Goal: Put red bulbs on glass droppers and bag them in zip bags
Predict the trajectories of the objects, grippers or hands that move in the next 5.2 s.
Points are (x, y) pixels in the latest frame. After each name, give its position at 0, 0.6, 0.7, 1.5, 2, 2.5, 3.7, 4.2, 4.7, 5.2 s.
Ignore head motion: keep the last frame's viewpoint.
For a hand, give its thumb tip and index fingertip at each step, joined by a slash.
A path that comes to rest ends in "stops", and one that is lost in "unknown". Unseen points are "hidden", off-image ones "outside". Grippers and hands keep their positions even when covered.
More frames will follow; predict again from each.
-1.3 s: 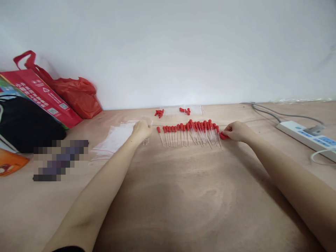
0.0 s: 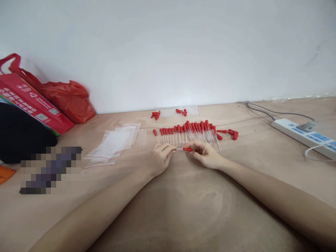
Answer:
red rubber bulb: (187, 149) (190, 152) (190, 153) (190, 157) (188, 151) (155, 131) stops
red rubber bulb: (223, 131) (223, 131) (223, 131) (223, 131) (223, 131) (223, 131) (226, 128) (226, 126) (198, 138) (189, 151)
clear glass dropper tube: (176, 149) (178, 151) (178, 152) (179, 155) (177, 151) (158, 141) (152, 144) stops
clear glass dropper tube: hidden hidden hidden hidden hidden hidden (144, 137) (144, 138) (170, 141) (175, 150)
left hand: (174, 152)/(177, 151) (174, 153)/(182, 152) (174, 154)/(182, 153) (174, 158)/(182, 156) (177, 153)/(178, 152) (159, 135)/(157, 134) (149, 136)/(145, 136) (148, 135)/(142, 136) (169, 143)/(171, 142) (172, 152)/(176, 152)
right hand: (190, 154)/(185, 148) (187, 156)/(182, 154) (187, 156)/(182, 155) (187, 161)/(183, 158) (186, 155)/(183, 149) (222, 128)/(225, 131) (223, 132)/(225, 134) (222, 129)/(224, 130) (194, 140)/(189, 137) (186, 154)/(183, 152)

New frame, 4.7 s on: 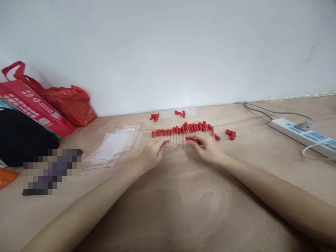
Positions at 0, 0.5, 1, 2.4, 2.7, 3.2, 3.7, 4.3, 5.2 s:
red rubber bulb: (191, 139) (183, 152) (185, 153) (181, 152) (165, 127) (171, 131) hidden hidden hidden
red rubber bulb: (217, 137) (217, 137) (217, 137) (217, 137) (217, 137) (217, 136) (219, 132) (214, 126) (188, 147)
clear glass dropper tube: (168, 142) (173, 152) (175, 153) (172, 153) (160, 141) (171, 142) hidden hidden hidden
clear glass dropper tube: hidden hidden hidden hidden hidden hidden hidden (140, 140) (174, 146)
left hand: (166, 144)/(169, 144) (170, 153)/(173, 154) (171, 155)/(176, 155) (171, 153)/(174, 154) (163, 137)/(163, 140) (172, 136)/(172, 135) (154, 133)/(152, 134) (143, 139)/(138, 140) (171, 148)/(175, 146)
right hand: (191, 141)/(187, 138) (184, 155)/(180, 153) (183, 157)/(180, 156) (185, 157)/(182, 151) (216, 128)/(217, 126) (217, 137)/(215, 137) (219, 134)/(219, 131) (217, 129)/(214, 124) (186, 150)/(183, 148)

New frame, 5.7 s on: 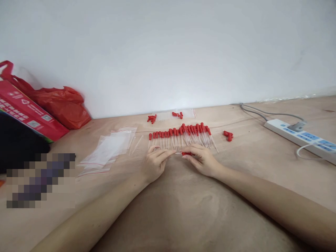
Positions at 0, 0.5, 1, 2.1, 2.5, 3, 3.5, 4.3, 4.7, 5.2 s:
red rubber bulb: (186, 153) (186, 158) (185, 160) (181, 148) (153, 135) (167, 133) hidden hidden hidden hidden
red rubber bulb: (230, 135) (230, 135) (230, 135) (230, 135) (230, 135) (230, 135) (229, 135) (202, 137) (188, 157) (186, 161)
clear glass dropper tube: (175, 153) (176, 157) (176, 159) (169, 152) (159, 144) (167, 144) hidden hidden hidden hidden
clear glass dropper tube: (138, 143) (138, 143) (138, 143) (138, 143) (138, 143) (138, 143) (137, 145) (167, 150) (173, 158) (175, 160)
left hand: (168, 155)/(176, 153) (164, 159)/(177, 158) (166, 160)/(178, 158) (167, 154)/(171, 153) (160, 141)/(162, 144) (168, 138)/(168, 135) (149, 139)/(146, 138) (170, 150)/(172, 149) (173, 158)/(174, 159) (175, 160)/(177, 159)
right hand: (185, 157)/(180, 154) (186, 162)/(182, 159) (184, 162)/(181, 159) (188, 152)/(187, 141) (222, 128)/(226, 130) (226, 135)/(233, 138) (227, 139)/(226, 134) (203, 138)/(199, 135) (190, 161)/(183, 156) (187, 163)/(181, 160)

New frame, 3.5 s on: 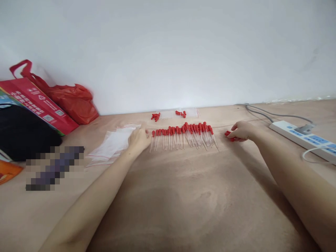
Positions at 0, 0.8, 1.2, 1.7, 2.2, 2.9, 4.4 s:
red rubber bulb: (231, 134) (202, 135) (188, 153) (186, 156) (187, 160) (187, 163) (162, 131)
red rubber bulb: (233, 139) (233, 139) (233, 139) (233, 139) (233, 139) (233, 139) (240, 147)
clear glass dropper tube: (141, 140) (168, 146) (174, 153) (176, 155) (177, 159) (177, 162) (163, 141)
left hand: (152, 135)/(149, 134) (172, 146)/(173, 146) (174, 154)/(176, 155) (176, 156)/(178, 156) (176, 158)/(181, 159) (176, 161)/(181, 161) (166, 137)/(163, 141)
right hand: (229, 139)/(229, 134) (204, 137)/(201, 133) (191, 157)/(184, 153) (187, 160)/(182, 156) (188, 162)/(184, 161) (186, 165)/(184, 164) (229, 144)/(238, 147)

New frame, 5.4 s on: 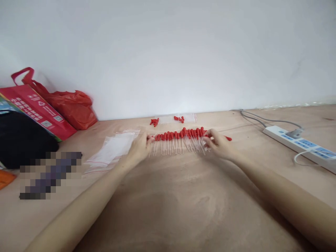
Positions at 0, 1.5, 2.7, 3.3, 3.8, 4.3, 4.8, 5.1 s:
red rubber bulb: (207, 137) (189, 163) (187, 162) (172, 134) (179, 134) hidden hidden hidden
red rubber bulb: (228, 139) (228, 139) (228, 139) (229, 132) (226, 137) (226, 138) (227, 136) (204, 133)
clear glass dropper tube: (152, 139) (178, 162) (177, 162) (169, 144) (179, 145) hidden hidden hidden
clear glass dropper tube: hidden hidden hidden hidden hidden (135, 143) (137, 141) (165, 140)
left hand: (151, 141)/(150, 142) (174, 163)/(179, 163) (178, 163)/(180, 165) (174, 139)/(172, 142) (181, 137)/(177, 135) (138, 140)/(137, 140) (141, 140)/(137, 145) (164, 142)/(164, 142)
right hand: (205, 139)/(205, 140) (186, 167)/(184, 166) (183, 169)/(183, 164) (223, 135)/(227, 134) (226, 139)/(227, 138) (227, 141)/(227, 140) (227, 138)/(227, 137) (202, 136)/(202, 135)

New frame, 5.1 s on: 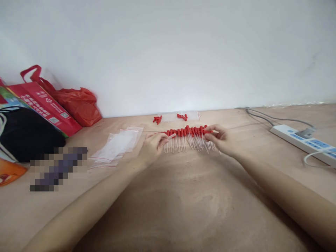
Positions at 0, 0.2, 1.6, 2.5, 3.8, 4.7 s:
red rubber bulb: (208, 132) (197, 145) (191, 159) (188, 164) (159, 136) (159, 136)
clear glass dropper tube: (167, 138) (176, 150) (181, 158) (180, 163) (157, 147) (157, 147)
clear zip bag: (119, 143) (119, 143) (119, 143) (119, 143) (119, 143) (122, 134)
left hand: (167, 140)/(167, 140) (175, 152)/(177, 152) (175, 160)/(181, 159) (176, 163)/(182, 163) (153, 136)/(151, 136) (126, 136)/(129, 137)
right hand: (205, 135)/(205, 133) (194, 148)/(196, 145) (190, 162)/(185, 160) (187, 167)/(184, 165) (191, 159)/(187, 154) (191, 159)/(188, 156)

